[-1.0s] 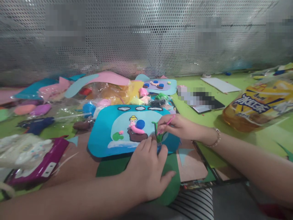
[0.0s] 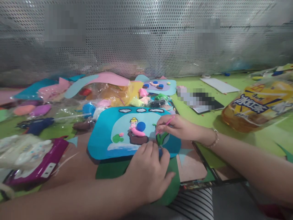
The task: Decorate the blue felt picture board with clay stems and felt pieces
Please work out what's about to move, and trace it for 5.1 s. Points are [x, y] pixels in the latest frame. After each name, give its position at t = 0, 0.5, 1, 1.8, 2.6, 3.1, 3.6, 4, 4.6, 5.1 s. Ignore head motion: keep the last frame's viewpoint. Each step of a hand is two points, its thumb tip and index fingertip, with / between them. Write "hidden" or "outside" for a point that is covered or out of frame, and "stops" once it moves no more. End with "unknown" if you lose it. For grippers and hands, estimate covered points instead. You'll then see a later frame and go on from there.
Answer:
pink clay sculpting tool: [164, 126] [166, 123] [167, 123] [167, 126] [166, 127] [166, 127] [166, 127] [166, 127] [159, 134] [160, 135]
left hand: [173, 172]/[165, 151] [172, 172]/[165, 150] [173, 172]/[169, 149] [177, 176]/[176, 151] [177, 176]/[175, 151] [177, 177]/[174, 152] [177, 178]/[174, 152] [178, 178]/[176, 154] stops
right hand: [159, 128]/[158, 132] [160, 125]/[159, 129] [160, 125]/[159, 130] [160, 129]/[160, 134] [160, 130]/[160, 135] [159, 129]/[161, 135] [160, 130]/[161, 137] [159, 130]/[159, 135] [157, 137]/[151, 140] [157, 136]/[149, 141]

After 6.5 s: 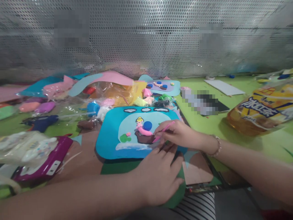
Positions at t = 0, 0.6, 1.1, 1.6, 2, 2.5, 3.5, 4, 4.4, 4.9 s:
blue felt picture board: [141, 133] [142, 133] [142, 132] [142, 133] [142, 133] [144, 132] [146, 132] [146, 132] [151, 137] [150, 137]
pink clay sculpting tool: [164, 130] [164, 130] [164, 131] [165, 129] [167, 127] [169, 126] [168, 132] [167, 131] [169, 131] [169, 133]
left hand: [186, 180]/[182, 156] [186, 181]/[182, 157] [186, 180]/[182, 157] [185, 181]/[182, 157] [184, 178]/[180, 154] [178, 195]/[164, 155] [172, 194]/[169, 157] [172, 195]/[169, 157] [173, 195]/[173, 163] [165, 184]/[150, 151]
right hand: [159, 134]/[154, 137] [159, 134]/[154, 137] [160, 134]/[154, 137] [160, 133]/[156, 136] [163, 130]/[158, 133] [164, 129]/[159, 132] [164, 135]/[159, 138] [163, 135]/[158, 138] [162, 135]/[157, 138] [163, 137]/[157, 140]

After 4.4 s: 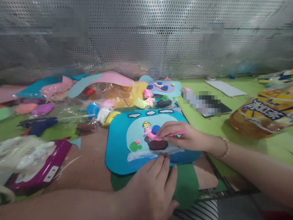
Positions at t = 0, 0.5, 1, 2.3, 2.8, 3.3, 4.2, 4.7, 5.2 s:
pink clay sculpting tool: [172, 134] [173, 137] [166, 143] [165, 145] [167, 144] [167, 145] [164, 147] [165, 148] [165, 150]
left hand: [177, 202]/[176, 167] [169, 190]/[152, 154] [168, 191]/[156, 160] [170, 190]/[160, 159] [172, 193]/[159, 158] [172, 194]/[159, 158] [169, 190]/[159, 159] stops
right hand: [165, 139]/[159, 142] [166, 141]/[159, 144] [162, 147]/[152, 149] [161, 148]/[151, 149] [162, 147]/[151, 148] [162, 147]/[152, 148] [161, 150]/[150, 149] [162, 151]/[150, 151] [163, 152]/[150, 151]

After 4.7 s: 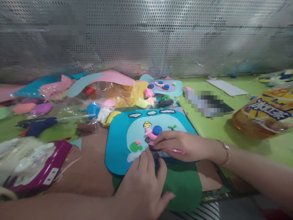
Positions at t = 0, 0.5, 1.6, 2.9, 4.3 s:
pink clay sculpting tool: [168, 149] [168, 151] [168, 155] [172, 156] [181, 136]
right hand: [164, 152]/[153, 152] [165, 153]/[153, 152] [168, 160]/[154, 158] [174, 159]/[158, 162] [176, 138]/[170, 145]

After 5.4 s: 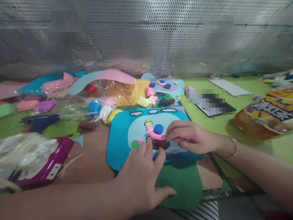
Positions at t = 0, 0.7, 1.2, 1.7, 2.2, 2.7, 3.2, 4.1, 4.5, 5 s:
pink clay sculpting tool: [179, 137] [179, 137] [165, 132] [164, 139] [164, 139] [163, 140] [163, 140] [165, 142] [177, 126] [179, 118]
left hand: [174, 191]/[162, 150] [174, 185]/[161, 150] [175, 187]/[163, 151] [174, 187]/[163, 152] [174, 188]/[164, 152] [175, 189]/[164, 152] [175, 188]/[164, 153] [175, 189]/[164, 153] [174, 188]/[164, 154] [172, 186]/[165, 153]
right hand: [177, 139]/[169, 144] [173, 139]/[165, 140] [161, 135]/[153, 136] [162, 139]/[152, 143] [161, 141]/[153, 146] [160, 142]/[152, 145] [161, 142]/[151, 145] [163, 144]/[154, 149] [173, 127]/[165, 131] [173, 118]/[168, 122]

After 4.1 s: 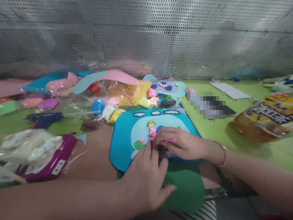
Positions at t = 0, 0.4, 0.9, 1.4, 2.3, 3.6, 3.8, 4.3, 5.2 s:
pink clay sculpting tool: [166, 141] [178, 126] [180, 118] [169, 124] [171, 123] [173, 122] [175, 116] [176, 108] [174, 112]
left hand: [175, 188]/[164, 153] [174, 186]/[165, 153] [172, 184]/[165, 153] [159, 144]/[150, 129] [157, 141]/[147, 126] [157, 141]/[147, 134] [152, 135]/[142, 133] [141, 127]/[140, 117] [140, 124]/[140, 116]
right hand: [164, 143]/[156, 147] [174, 127]/[167, 131] [175, 119]/[169, 122] [167, 125]/[159, 125] [168, 123]/[160, 125] [170, 121]/[163, 124] [176, 114]/[168, 118] [180, 108]/[173, 110] [182, 106]/[175, 111]

